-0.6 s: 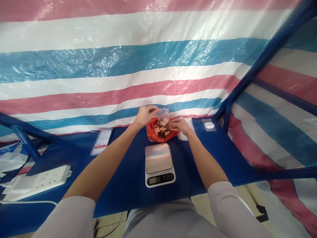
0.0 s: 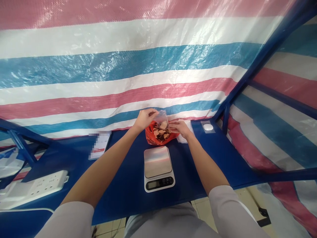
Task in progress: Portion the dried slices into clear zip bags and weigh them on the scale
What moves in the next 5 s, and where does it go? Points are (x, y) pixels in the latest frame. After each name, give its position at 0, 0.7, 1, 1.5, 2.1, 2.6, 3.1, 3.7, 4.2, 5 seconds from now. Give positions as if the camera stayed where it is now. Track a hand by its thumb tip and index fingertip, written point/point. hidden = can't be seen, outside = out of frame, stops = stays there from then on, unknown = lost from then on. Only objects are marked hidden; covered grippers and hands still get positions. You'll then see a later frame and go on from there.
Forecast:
clear zip bag: (161, 120) (163, 120) (164, 120) (163, 119) (164, 118) (165, 118) (162, 121) (161, 120) (155, 124) (152, 126)
left hand: (159, 113)/(158, 115) (159, 113)/(158, 116) (158, 115)/(157, 117) (158, 112)/(158, 115) (158, 112)/(158, 114) (159, 111)/(159, 113) (158, 114)/(158, 116) (157, 112)/(157, 113) (152, 116)/(151, 118) (146, 119)/(146, 122)
right hand: (168, 126)/(169, 124) (170, 125)/(170, 126) (172, 125)/(171, 126) (170, 123)/(169, 123) (172, 122)/(171, 123) (173, 120)/(172, 121) (170, 124)/(169, 124) (168, 124)/(166, 125) (162, 130)/(161, 131) (160, 131)/(160, 130)

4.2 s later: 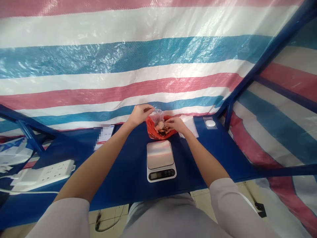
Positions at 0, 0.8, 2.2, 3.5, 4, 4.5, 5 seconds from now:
clear zip bag: (158, 118) (155, 120) (152, 115) (154, 132) (162, 132) (174, 130) (190, 127)
left hand: (155, 110)/(154, 112) (150, 113)/(149, 115) (145, 108)/(144, 111) (145, 133)/(143, 134) (153, 136)/(151, 135) (172, 132)/(170, 136) (186, 132)/(185, 128)
right hand: (165, 124)/(164, 125) (163, 125)/(163, 125) (161, 120)/(161, 119) (161, 128)/(161, 128) (171, 126)/(170, 125) (180, 123)/(180, 121) (194, 119)/(194, 118)

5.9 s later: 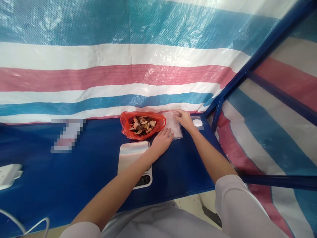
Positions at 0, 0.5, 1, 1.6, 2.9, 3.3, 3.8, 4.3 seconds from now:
left hand: (171, 139)/(173, 134) (172, 138)/(172, 136) (169, 137)/(172, 134) (173, 141)/(173, 136) (118, 148)/(117, 138) unknown
right hand: (174, 116)/(172, 112) (171, 123)/(168, 119) (170, 123)/(166, 119) (173, 127)/(171, 122) (162, 142)/(161, 134) stops

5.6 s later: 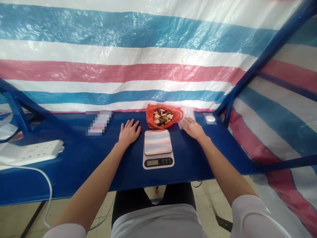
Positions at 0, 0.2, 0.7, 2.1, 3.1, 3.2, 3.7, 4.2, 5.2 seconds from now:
clear zip bag: (187, 116) (187, 116) (186, 117) (194, 120) (165, 123) (163, 121) (146, 123) (132, 132) (145, 121)
left hand: (139, 127)/(138, 121) (140, 127)/(138, 121) (140, 127)/(138, 121) (142, 121)/(143, 119) (162, 124)/(163, 121) (158, 122)/(157, 118) (140, 112)/(139, 107) (139, 118)/(143, 119) (153, 130)/(141, 108)
right hand: (183, 125)/(182, 120) (182, 126)/(181, 122) (182, 125)/(181, 125) (192, 109)/(191, 112) (168, 107)/(167, 110) (169, 107)/(168, 111) (165, 110)/(163, 114) (143, 113)/(146, 116) (148, 122)/(148, 123)

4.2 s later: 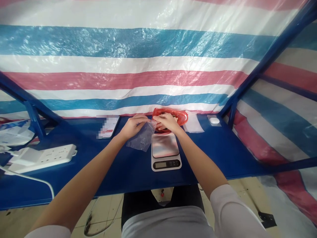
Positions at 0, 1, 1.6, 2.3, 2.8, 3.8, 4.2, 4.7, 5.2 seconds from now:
clear zip bag: (142, 136) (153, 124) (154, 126) (155, 128) (153, 127) (154, 126) (152, 123) stops
left hand: (147, 122)/(151, 123) (160, 133)/(148, 112) (159, 132)/(153, 115) (161, 135)/(152, 115) (160, 131)/(152, 117) (161, 127)/(156, 115) (159, 124)/(154, 113) (157, 126)/(152, 115) (158, 126)/(153, 116)
right hand: (151, 117)/(153, 120) (155, 125)/(155, 127) (156, 120)/(156, 122) (153, 124)/(151, 124) (156, 122)/(154, 122) (166, 117)/(165, 119) (167, 120)/(164, 120) (163, 127)/(162, 127) (163, 125)/(163, 126)

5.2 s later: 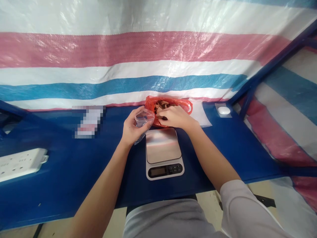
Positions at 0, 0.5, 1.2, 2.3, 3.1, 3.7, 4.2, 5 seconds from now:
left hand: (152, 123)/(145, 107) (155, 121)/(148, 106) (153, 121)/(147, 106) (153, 122)/(147, 108) (153, 122)/(147, 108) (154, 123)/(149, 109) (154, 123)/(149, 109) (157, 126)/(152, 106)
right hand: (160, 119)/(159, 120) (160, 118)/(158, 118) (162, 114)/(158, 113) (165, 117)/(161, 118) (162, 118)/(161, 116) (165, 118)/(158, 114) (163, 113)/(161, 109) (159, 115)/(153, 112)

